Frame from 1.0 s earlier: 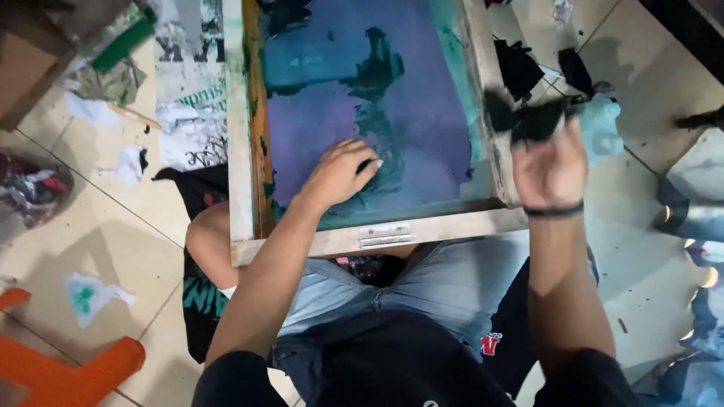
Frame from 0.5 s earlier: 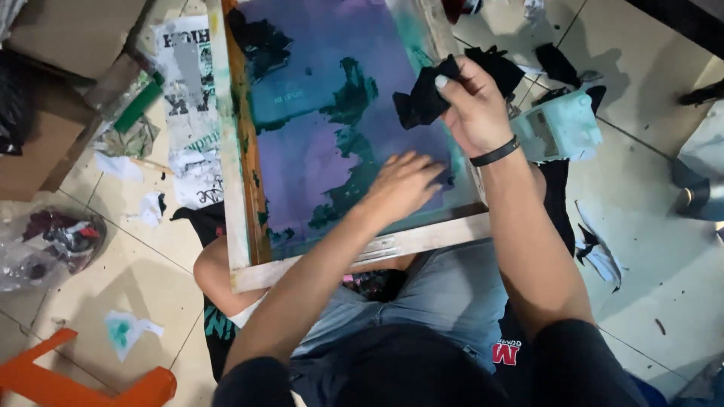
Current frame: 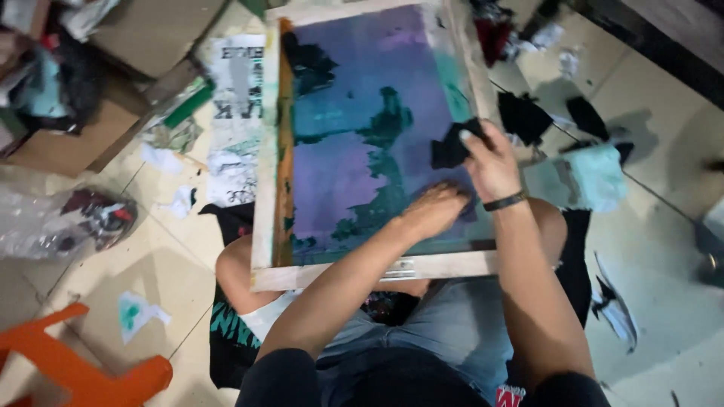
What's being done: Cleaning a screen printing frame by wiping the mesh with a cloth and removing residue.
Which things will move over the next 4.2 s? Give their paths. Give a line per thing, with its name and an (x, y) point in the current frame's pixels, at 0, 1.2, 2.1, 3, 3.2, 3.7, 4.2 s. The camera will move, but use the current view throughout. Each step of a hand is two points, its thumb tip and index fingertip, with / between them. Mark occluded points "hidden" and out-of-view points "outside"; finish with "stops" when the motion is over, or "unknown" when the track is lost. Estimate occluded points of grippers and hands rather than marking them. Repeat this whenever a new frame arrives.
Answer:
larger black wiping cloth: (455, 145) (400, 230) (395, 243) (327, 247) (315, 234) (344, 249) (352, 196)
small dark cloth wad: (464, 201) hidden (322, 180) (304, 177) (271, 174) hidden hidden
wooden screen printing frame: (376, 138) (369, 145) (363, 152) (368, 147) (374, 146) (378, 143) (399, 143)
left hand: (461, 211)/(466, 204) (336, 174)/(341, 157) (323, 177)/(335, 168) (310, 181)/(316, 171) (276, 167)/(285, 158) (282, 202)/(284, 195) (292, 233)/(290, 209)
right hand: (462, 134)/(466, 126) (404, 224)/(395, 205) (397, 245)/(384, 242) (331, 257)/(326, 256) (321, 234)/(316, 232) (345, 254)/(340, 253) (353, 202)/(347, 188)

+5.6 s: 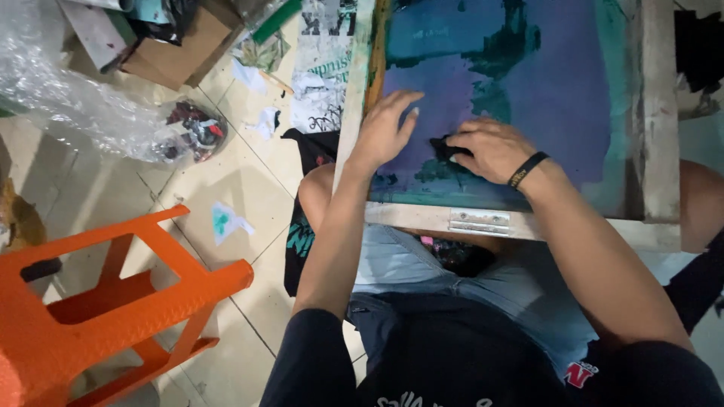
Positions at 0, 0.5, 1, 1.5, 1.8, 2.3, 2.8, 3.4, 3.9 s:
larger black wiping cloth: (448, 150) (455, 188) (389, 189) (472, 194) (378, 181) (406, 189) (531, 200) (497, 192) (373, 184)
small dark cloth wad: hidden (402, 116) (400, 115) (426, 129) (376, 109) (387, 107) (422, 135) (401, 116) (376, 108)
wooden screen printing frame: (511, 74) (483, 71) (470, 76) (469, 73) (491, 73) (491, 68) (480, 69) (491, 64) (504, 69)
left hand: (415, 111)/(428, 94) (408, 115)/(419, 105) (404, 109)/(414, 99) (430, 128)/(442, 120) (381, 101)/(391, 94) (395, 101)/(401, 93) (431, 131)/(441, 129) (412, 113)/(417, 110) (387, 104)/(394, 98)
right hand: (452, 153)/(447, 146) (467, 193)/(459, 184) (386, 196)/(384, 194) (483, 203)/(472, 196) (388, 194)/(381, 197) (424, 188)/(409, 183) (551, 207)/(538, 205) (504, 200)/(498, 192) (387, 191)/(385, 194)

